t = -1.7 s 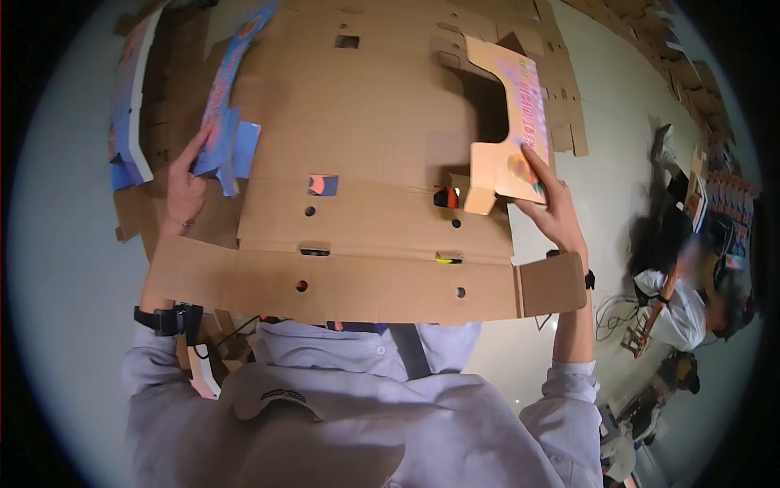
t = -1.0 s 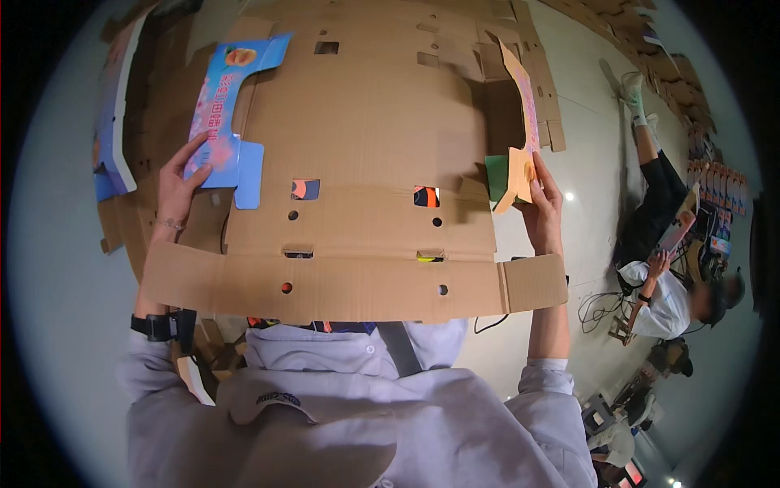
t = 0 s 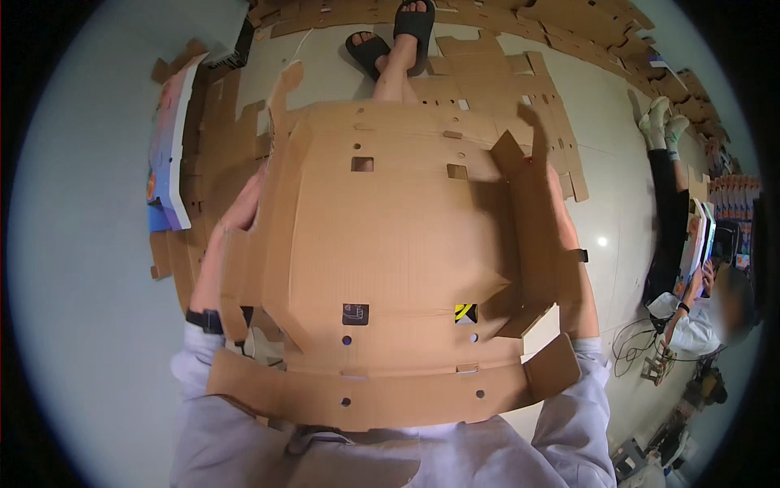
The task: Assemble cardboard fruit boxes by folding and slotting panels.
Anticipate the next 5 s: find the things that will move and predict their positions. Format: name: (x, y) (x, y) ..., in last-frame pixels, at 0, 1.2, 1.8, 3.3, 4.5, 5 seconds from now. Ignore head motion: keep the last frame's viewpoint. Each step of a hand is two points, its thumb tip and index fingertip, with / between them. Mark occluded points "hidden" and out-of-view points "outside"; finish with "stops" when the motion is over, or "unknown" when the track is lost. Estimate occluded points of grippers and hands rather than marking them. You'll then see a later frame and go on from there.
blue and orange cardboard box blank: (406, 244) (401, 290) (413, 291) (411, 287) (425, 271) (449, 241)
left hand: (280, 171)/(287, 149) (297, 162)/(310, 187) (376, 198)/(359, 199) (210, 263)/(210, 216) (246, 325)/(234, 275) (282, 310)/(277, 276)
right hand: (534, 159)/(523, 162) (523, 191)/(506, 204) (458, 210)/(463, 218) (575, 273)/(573, 249) (553, 380)/(526, 373) (575, 330)/(554, 319)

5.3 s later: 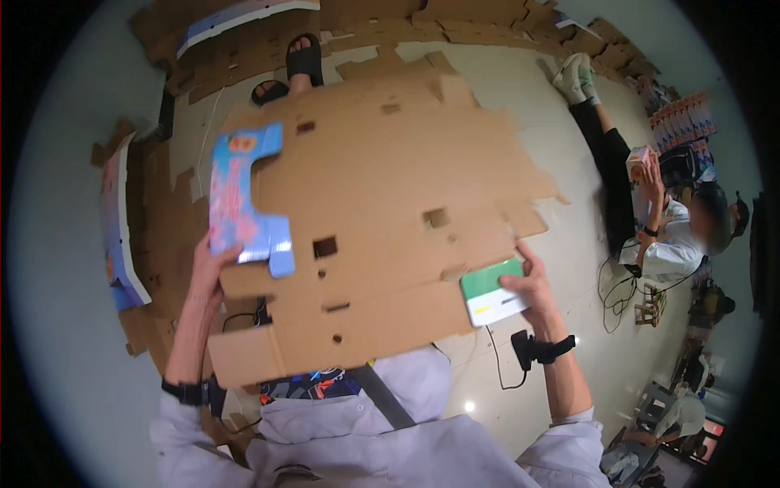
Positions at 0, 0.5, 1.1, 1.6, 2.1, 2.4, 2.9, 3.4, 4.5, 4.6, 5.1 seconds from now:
blue and orange cardboard box blank: (372, 189) (565, 80) (524, 121) stops
blue and orange cardboard box blank: (376, 132) (376, 132) (393, 128) (357, 73) (302, 99) (302, 118) (316, 123) (323, 131) (338, 148) (340, 149) (344, 152)
black smartphone: hidden hidden hidden hidden (247, 244) (247, 244) (247, 244) (234, 235) (239, 241) stops
left hand: (242, 244)/(234, 221) (282, 180)/(288, 172) (325, 176)/(326, 161) (262, 377)/(264, 377) (269, 254)/(269, 249) (274, 255)/(259, 248) (273, 273)/(276, 270) (236, 246)/(218, 259) (246, 236)/(226, 233) (248, 235)/(231, 235) (247, 238)/(233, 237)
right hand: (498, 281)/(503, 239) (584, 172)/(576, 174) (417, 237)/(437, 222) (491, 155)/(494, 154) (498, 141)/(495, 140) (426, 194)/(424, 206) (416, 203)/(414, 215) (410, 203)/(410, 214) (415, 206)/(415, 217) stops

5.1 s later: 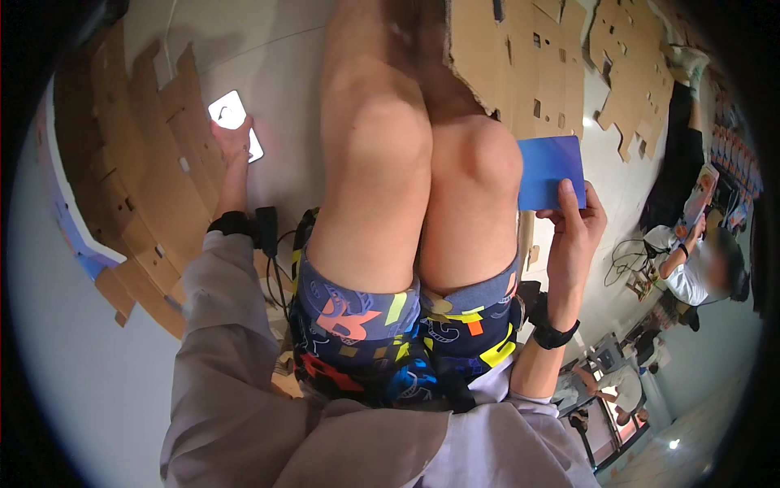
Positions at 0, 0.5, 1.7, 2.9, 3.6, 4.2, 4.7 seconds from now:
blue and orange cardboard box blank: (514, 61) (574, 15) (433, 208) (461, 79) (550, 129) (526, 83) (432, 41)
black smartphone: (234, 126) (245, 95) hidden hidden hidden hidden hidden
left hand: (247, 115)/(226, 116) (286, 95)/(269, 69) (140, 254)/(121, 198) (181, 240)/(166, 222) (183, 287)/(110, 280) (330, 168)/(304, 56) (370, 143)/(320, 81)
right hand: (565, 179)/(555, 185) (585, 162)/(568, 167) (436, 369)/(394, 370) (594, 204)/(560, 187) (642, 254)/(631, 207) (546, 187)/(613, 137) (484, 139)/(515, 103)

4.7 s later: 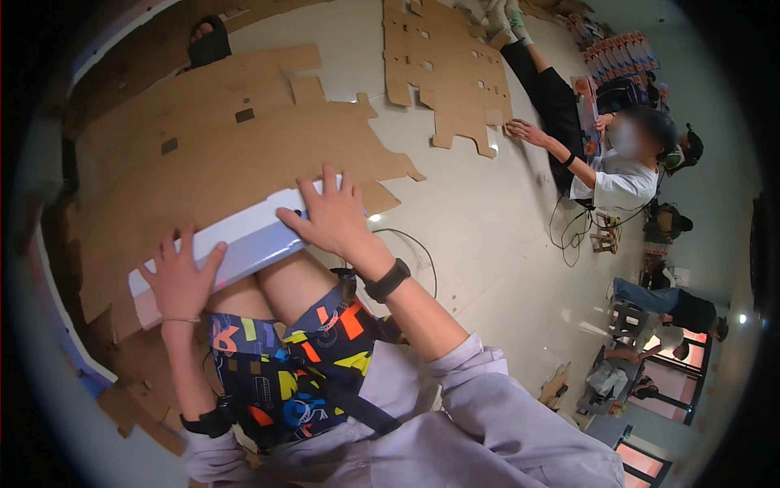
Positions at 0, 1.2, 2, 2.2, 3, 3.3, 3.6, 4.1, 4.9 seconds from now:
blue and orange cardboard box blank: (225, 177) (234, 203) (230, 215) (239, 193) (209, 163) (226, 179) (243, 181) (250, 207) (260, 237)
left hand: (219, 251)/(186, 226) (219, 277)/(200, 274) (224, 303)/(203, 301) (215, 263)/(201, 270) (196, 242)/(202, 241) (218, 243)/(219, 246) (245, 262)/(234, 265) (162, 359)/(168, 350) (140, 305)/(122, 273)
right hand: (283, 215)/(304, 179) (319, 228)/(341, 222) (350, 210)/(354, 218) (408, 194)/(402, 185) (377, 147)/(359, 142) (383, 84)/(345, 88) (382, 127)/(366, 131) (392, 214)/(392, 203) (406, 218)/(407, 181)

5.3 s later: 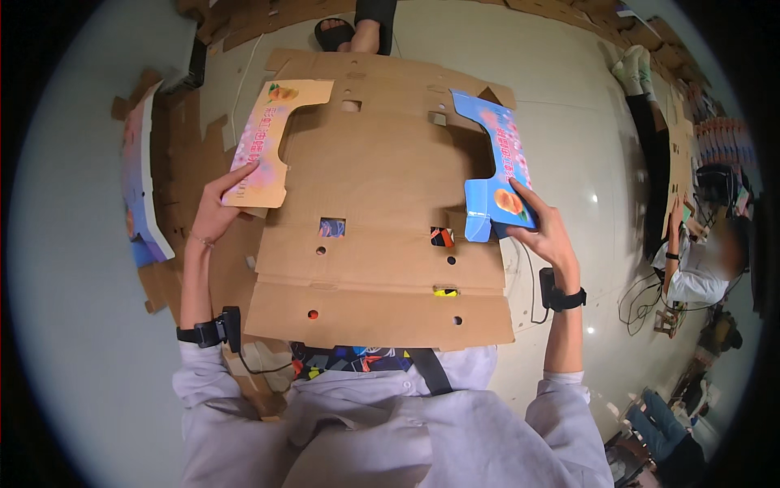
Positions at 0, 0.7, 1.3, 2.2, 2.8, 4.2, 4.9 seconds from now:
blue and orange cardboard box blank: (388, 177) (385, 165) (602, 76) (585, 125) stops
left hand: (243, 204)/(256, 164) (243, 199)/(233, 174) (292, 43)/(311, 23) (308, 362)/(292, 352) (313, 377)/(296, 366) (295, 423)/(300, 423) (336, 440)/(328, 430)
right hand: (515, 223)/(513, 183) (517, 184)/(524, 161) (659, 204)/(656, 195) (480, 135)/(474, 135) (445, 82)/(431, 81) (330, 109)/(321, 109) (329, 426)/(331, 416)

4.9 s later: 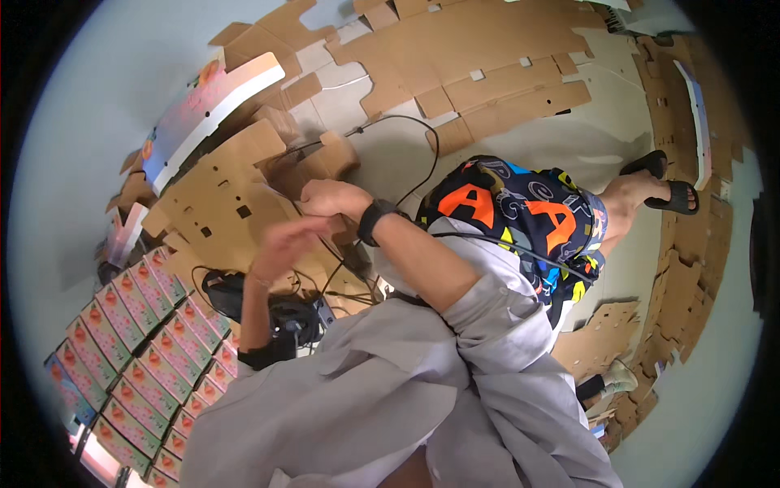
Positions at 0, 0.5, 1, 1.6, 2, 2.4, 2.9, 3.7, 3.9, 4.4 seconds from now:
flat brown cardboard box blank: (232, 213) (235, 202) (212, 237) (193, 224) (117, 35) hidden (718, 296) (689, 291) (665, 271) (616, 249)
left hand: (312, 238)/(322, 221) (275, 197)/(257, 191) (244, 225)/(223, 229) (112, 247)/(111, 272) unknown
right hand: (307, 213)/(311, 207) (297, 203)/(301, 184) (292, 207)/(293, 198) (331, 172)/(333, 167) (314, 30)/(339, 5) (695, 170)/(684, 161) (656, 345)/(641, 348) (651, 374)/(653, 358) (604, 313)/(599, 305) (523, 367)/(523, 362)

